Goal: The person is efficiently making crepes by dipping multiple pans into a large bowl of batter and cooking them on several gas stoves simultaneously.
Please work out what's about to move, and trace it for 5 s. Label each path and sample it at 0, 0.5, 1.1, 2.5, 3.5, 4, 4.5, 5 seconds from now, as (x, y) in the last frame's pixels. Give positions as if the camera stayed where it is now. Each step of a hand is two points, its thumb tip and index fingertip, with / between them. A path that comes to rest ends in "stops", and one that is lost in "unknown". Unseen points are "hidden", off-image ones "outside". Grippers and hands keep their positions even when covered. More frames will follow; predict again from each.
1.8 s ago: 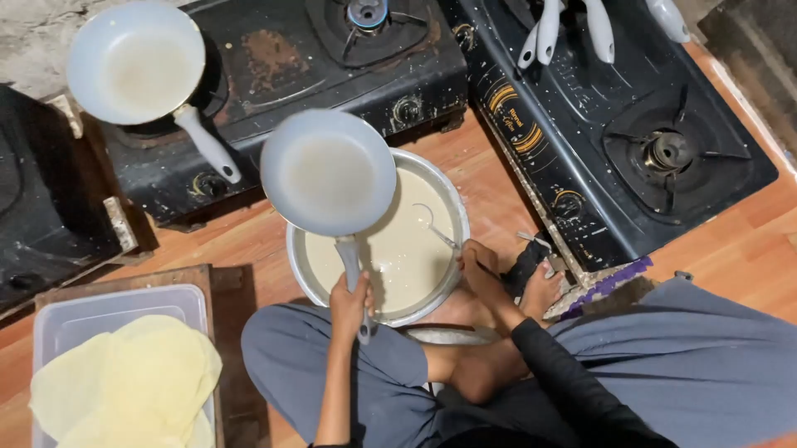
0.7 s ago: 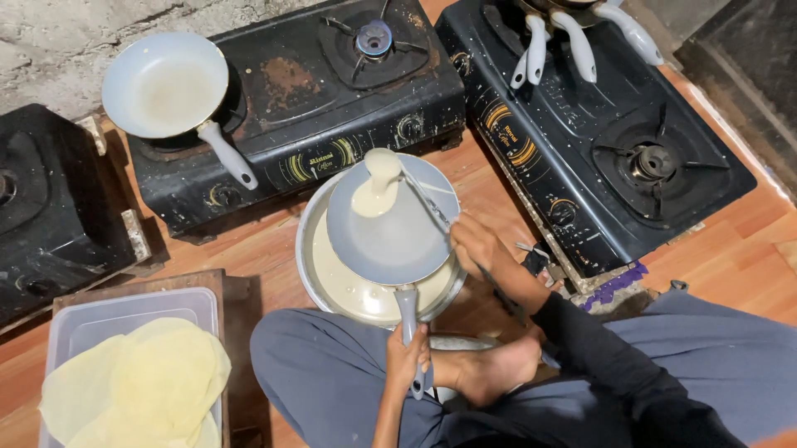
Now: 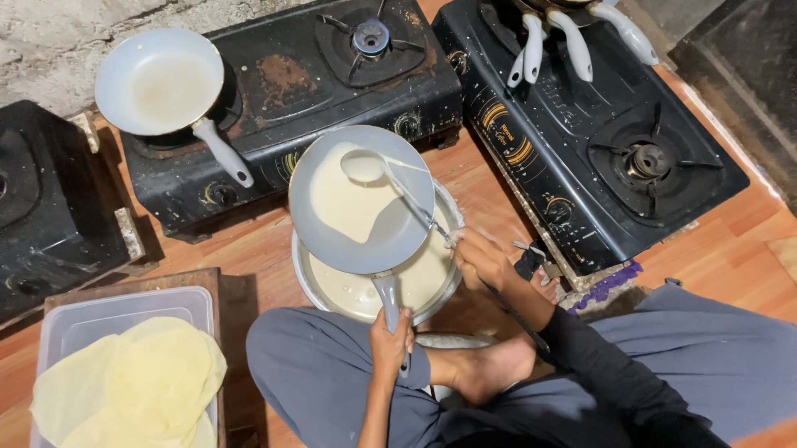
grey frying pan: (361, 200) (352, 194) (348, 222) (335, 208) (352, 197) (346, 202) (353, 211) (355, 221)
long metal ladle with black handle: (442, 233) (444, 259) (480, 244) (501, 215) (411, 266) (415, 290) (415, 284) (404, 280)
left hand: (408, 311)/(409, 313) (385, 307)/(379, 307) (375, 314)/(375, 326) (391, 318)/(392, 321) (404, 327)/(404, 328) (400, 328)/(398, 330) (395, 324)/(399, 333) (392, 324)/(395, 337)
right hand: (464, 255)/(462, 265) (463, 287)/(468, 290) (493, 265)/(493, 280) (522, 226)/(518, 237) (433, 291)/(437, 303) (438, 312)/(438, 318) (436, 309)/(437, 312) (422, 307)/(419, 303)

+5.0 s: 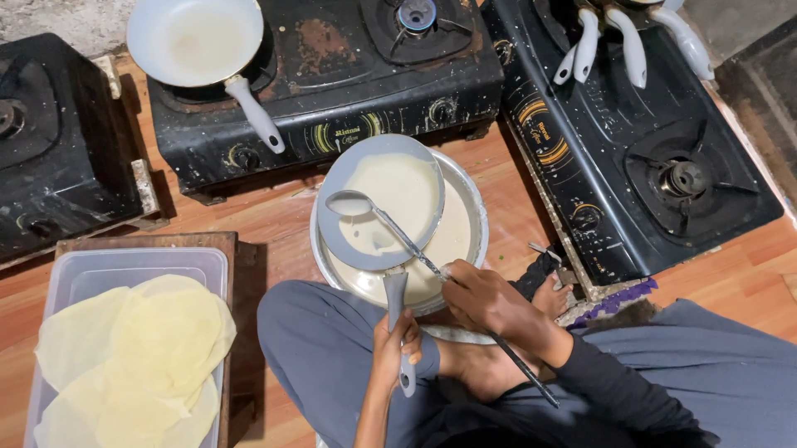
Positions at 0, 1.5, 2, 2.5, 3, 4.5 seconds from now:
grey frying pan: (381, 203) (388, 186) (384, 186) (395, 193) (391, 204) (485, 4)
long metal ladle with black handle: (436, 270) (461, 295) (468, 289) (477, 291) (524, 273) (465, 289)
left hand: (408, 312)/(409, 325) (418, 316)/(414, 325) (413, 317)/(410, 325) (419, 322)/(418, 335) (402, 327)/(402, 337) (469, 119)/(463, 139)
right hand: (451, 299)/(450, 295) (480, 330)/(482, 326) (495, 308)/(489, 322) (500, 314)/(498, 327) (547, 309)/(542, 314) (560, 292)/(558, 295)

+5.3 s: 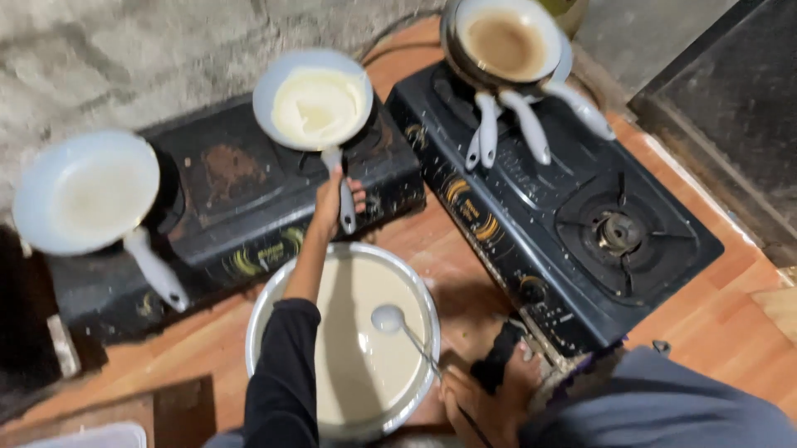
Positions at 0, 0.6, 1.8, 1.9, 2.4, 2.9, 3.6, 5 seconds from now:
grey frying pan: (313, 101) (300, 113) stops
grey frying pan: (87, 193) (87, 193) (222, 368) (227, 371) (334, 355) (315, 326) (277, 321) (347, 330)
long metal ladle with black handle: (435, 367) (396, 342) (416, 330) (417, 330) (390, 373) (409, 396) (394, 416) (432, 391)
left hand: (337, 167)/(348, 181) (132, 243)/(177, 248) (311, 437)/(319, 439) (314, 445)/(321, 442) outside outside (328, 446)/(326, 439) outside
right hand: (485, 379)/(489, 383) (397, 355)/(403, 364) (431, 325)/(426, 339) (434, 325)/(427, 339) (404, 383)/(400, 400) (432, 422)/(428, 440) (409, 440)/outside (454, 417)/(446, 432)

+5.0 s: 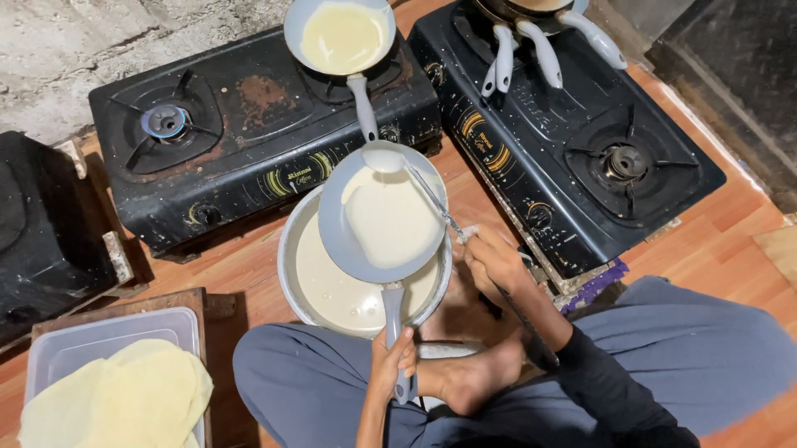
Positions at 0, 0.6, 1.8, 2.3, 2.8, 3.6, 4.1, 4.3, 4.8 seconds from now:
grey frying pan: (382, 213) (368, 201) (368, 215) (369, 212) (367, 201) (328, 181) (259, 171) (176, 113) (158, 87)
long metal ladle with black handle: (458, 233) (422, 246) (423, 270) (426, 266) (436, 274) (496, 282) (485, 297) (464, 299) (453, 287)
left hand: (409, 332)/(406, 338) (410, 330)/(406, 334) (406, 322)/(407, 330) (406, 326)/(403, 336) (411, 323)/(410, 326) (379, 312)/(372, 306) (292, 313)/(296, 316) (229, 226)/(237, 240) (216, 158)/(219, 166)
right hand: (476, 253)/(470, 262) (432, 255)/(429, 261) (440, 301)/(423, 288) (444, 296)/(424, 283) (449, 297)/(436, 294) (518, 308)/(511, 322) (506, 319)/(500, 330) (480, 317)/(477, 324) (492, 296)/(501, 306)

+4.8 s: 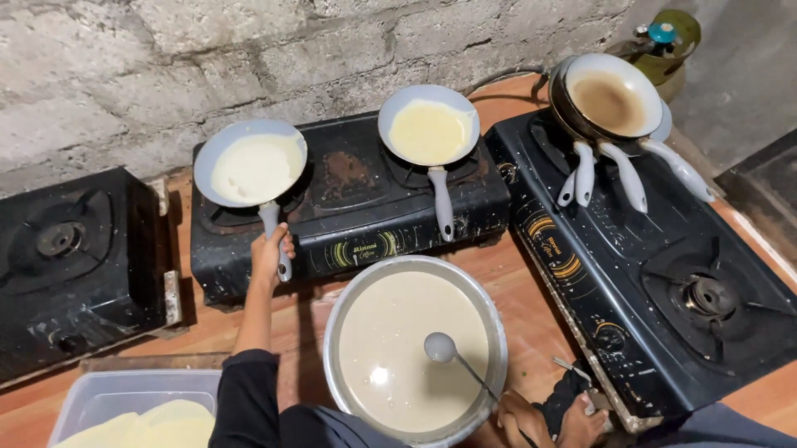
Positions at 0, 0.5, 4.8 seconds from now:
grey frying pan: (428, 126) (428, 126) (447, 287)
long metal ladle with black handle: (487, 389) (457, 378) (485, 425)
left hand: (283, 227)/(284, 234) (256, 271)/(260, 274) outside
right hand: (529, 410)/(538, 423) (465, 394)/(461, 396) outside/(518, 438)

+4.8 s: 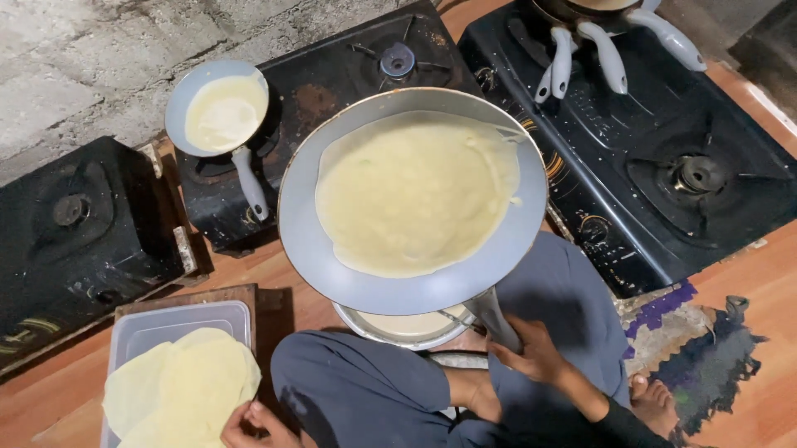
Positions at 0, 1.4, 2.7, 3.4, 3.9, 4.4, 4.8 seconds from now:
grey frying pan: (412, 200) (285, 221) (289, 227) stops
long metal ladle with black handle: (460, 320) (426, 291) (311, 197) (312, 197) (309, 201) stops
left hand: (254, 406)/(249, 409) (360, 332)/(365, 344) (336, 343)/(332, 344) (340, 341)/(338, 347) stops
right hand: (492, 348)/(491, 328) (425, 282)/(424, 288) (316, 209)/(329, 209) (318, 210)/(331, 209) (324, 212)/(330, 213) (309, 213)/(325, 213) (315, 213)/(328, 215)

